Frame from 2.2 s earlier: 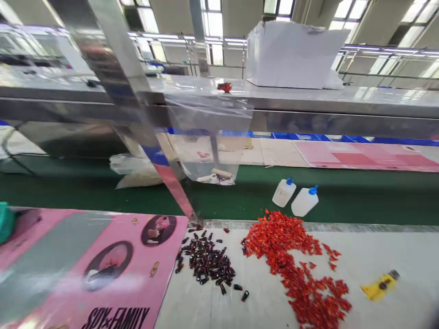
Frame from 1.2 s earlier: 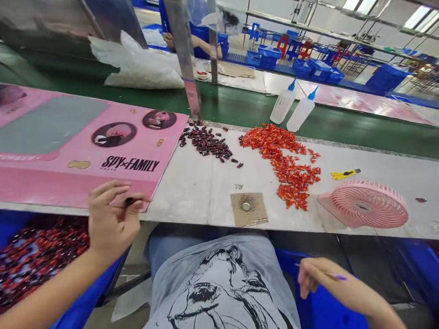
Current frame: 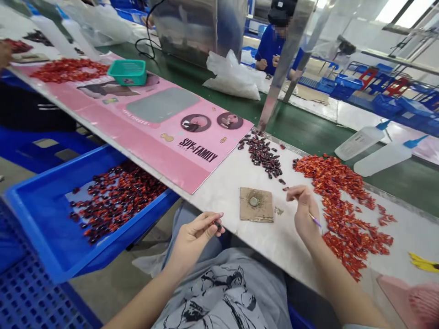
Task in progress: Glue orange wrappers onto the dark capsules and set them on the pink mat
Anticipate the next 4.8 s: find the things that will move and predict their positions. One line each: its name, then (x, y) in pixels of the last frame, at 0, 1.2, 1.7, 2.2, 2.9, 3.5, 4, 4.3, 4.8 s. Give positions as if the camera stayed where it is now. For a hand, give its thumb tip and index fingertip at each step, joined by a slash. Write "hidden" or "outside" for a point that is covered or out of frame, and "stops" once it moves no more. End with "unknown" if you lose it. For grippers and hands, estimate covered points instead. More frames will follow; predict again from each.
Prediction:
wooden glue stick with purple end: (310, 215) (287, 212) (292, 220) (292, 215) (282, 201) (281, 206) (281, 207) (289, 206) (282, 207)
dark capsule: (219, 225) (256, 217) (258, 220) (257, 217) (254, 211) stops
left hand: (224, 225)/(225, 216) (261, 218)/(256, 211) (263, 220)/(259, 212) (260, 217)/(258, 211) (259, 210)/(258, 206) (258, 210)/(257, 208) (256, 208)/(255, 206) (258, 211)/(256, 209) (258, 212)/(258, 209)
right hand: (304, 191)/(285, 196) (298, 193)/(278, 215) (294, 203)/(277, 224) (269, 214)/(263, 223) (265, 197)/(263, 210) (263, 202)/(260, 216) (267, 201)/(263, 211) (272, 200)/(264, 210) (266, 201)/(257, 212)

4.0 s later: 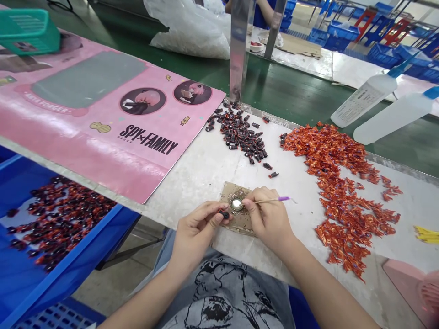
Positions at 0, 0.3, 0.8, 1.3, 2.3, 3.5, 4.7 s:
wooden glue stick with purple end: (265, 202) (274, 204) (263, 207) (401, 202) (343, 203) (325, 228) (334, 247)
dark capsule: (225, 215) (227, 217) (226, 216) (229, 222) (246, 235) (307, 184) (305, 222)
orange wrapper: hidden hidden hidden hidden (295, 190) (306, 188) (313, 227)
left hand: (229, 212)/(229, 207) (232, 215)/(231, 210) (232, 216)/(232, 210) (231, 220)/(231, 213) (259, 227)/(256, 218) (312, 180)/(295, 180) (300, 211)/(307, 225)
right hand: (244, 197)/(243, 210) (248, 199)/(241, 212) (237, 204)/(230, 217) (383, 167)/(345, 179) (300, 187)/(296, 185) (299, 200)/(301, 193) (302, 221)/(302, 223)

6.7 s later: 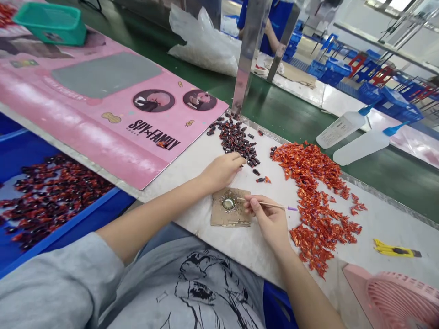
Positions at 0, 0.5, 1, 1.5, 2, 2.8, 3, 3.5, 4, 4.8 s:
wooden glue stick with purple end: (272, 205) (254, 202) (261, 199) (268, 205) (268, 220) (271, 219) (268, 216) (248, 209) (259, 212) (249, 210)
dark capsule: hidden (216, 201) (215, 206) (219, 220) (223, 224) (227, 216) (223, 215) (213, 208) (219, 213) (218, 215)
left hand: (237, 169)/(242, 171) (223, 202)/(220, 196) (221, 211)/(217, 202) (226, 222)/(228, 221) (230, 226)/(237, 224) (232, 219)/(235, 210) (227, 215)/(233, 206) (214, 206)/(217, 199) (223, 212)/(221, 204) (221, 212)/(221, 205)
right hand: (248, 199)/(242, 203) (237, 199)/(230, 209) (245, 193)/(238, 199) (253, 202)/(241, 209) (240, 218)/(230, 226) (244, 215)/(235, 216) (244, 213)/(235, 218) (235, 202)/(231, 207) (238, 208)/(229, 216) (235, 205)/(227, 210)

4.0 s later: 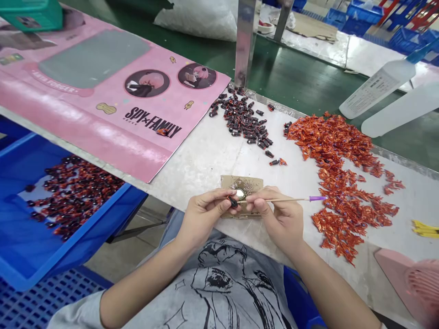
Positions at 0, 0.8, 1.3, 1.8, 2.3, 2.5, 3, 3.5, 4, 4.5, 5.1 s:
wooden glue stick with purple end: (280, 200) (266, 197) (279, 202) (359, 198) (294, 166) (290, 199) (264, 235) (268, 227) (273, 231) (272, 237) (290, 248)
dark capsule: (233, 203) (232, 205) (235, 207) (235, 206) (231, 207) (225, 208) (218, 210) (228, 212) (238, 222) (250, 216) (248, 227)
orange wrapper: (283, 162) (283, 162) (283, 162) (283, 162) (274, 173) (269, 178) (235, 206) (237, 213) (243, 222) (244, 215) (256, 225)
left hand: (237, 201)/(234, 192) (236, 202)/(235, 193) (239, 206)/(237, 196) (238, 206)/(235, 198) (235, 207)/(232, 200) (237, 208)/(233, 199) (241, 207)/(240, 199) (250, 210)/(246, 207) (253, 220)/(254, 218) (246, 210)/(246, 224) (255, 235)/(259, 235)
right hand: (254, 196)/(245, 206) (250, 192)/(241, 199) (253, 196)/(240, 207) (339, 173)/(317, 178) (286, 165)/(284, 162) (269, 183)/(271, 174) (247, 216)/(240, 203) (249, 214)/(238, 209) (252, 220)/(241, 212) (243, 225)/(250, 195) (251, 235)/(264, 237)

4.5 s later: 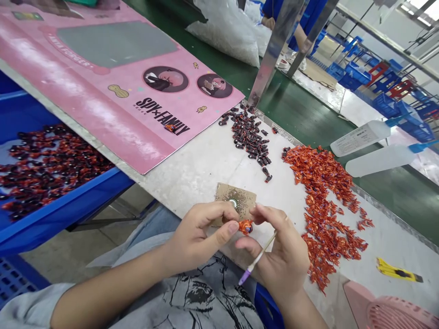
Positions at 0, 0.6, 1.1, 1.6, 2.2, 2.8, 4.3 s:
wooden glue stick with purple end: (263, 252) (278, 265) (274, 240) (272, 247) (267, 250) (281, 222) (264, 206)
dark capsule: (249, 228) (245, 240) (244, 222) (248, 234) (242, 242) (178, 136) (175, 140)
orange wrapper: (244, 227) (254, 239) (239, 219) (244, 230) (240, 237) hidden (171, 137)
left hand: (242, 222)/(238, 236) (247, 247)/(251, 248) (243, 211)/(233, 227) (248, 219)/(239, 237) (244, 227)/(237, 243) (178, 124)/(175, 127) (224, 198)/(222, 190)
right hand: (237, 236)/(249, 208) (246, 247)/(253, 251) (245, 240)/(249, 201) (241, 238)/(242, 225) (233, 247)/(238, 231) (271, 209)/(265, 190) (246, 196)/(241, 208)

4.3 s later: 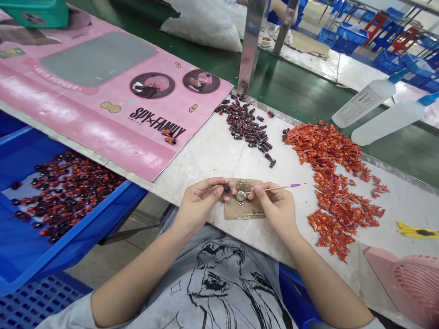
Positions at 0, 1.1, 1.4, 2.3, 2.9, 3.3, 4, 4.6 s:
wooden glue stick with purple end: (273, 189) (284, 208) (268, 198) (275, 198) (282, 200) (279, 205) (410, 195) (311, 172)
dark capsule: (226, 188) (235, 200) (230, 198) (233, 200) (236, 203) (238, 207) (238, 211) (258, 209)
left hand: (232, 188)/(228, 182) (239, 200)/(234, 192) (235, 197)/(230, 190) (239, 198)/(233, 193) (239, 203)/(236, 196) (243, 206)/(240, 201) (243, 209)/(237, 204) (260, 207)/(253, 202)
right hand: (253, 183)/(251, 196) (256, 200)/(249, 208) (254, 192)/(249, 200) (254, 192)/(249, 204) (260, 193)/(254, 204) (256, 199)/(252, 210) (403, 167)/(364, 164) (305, 168)/(301, 170)

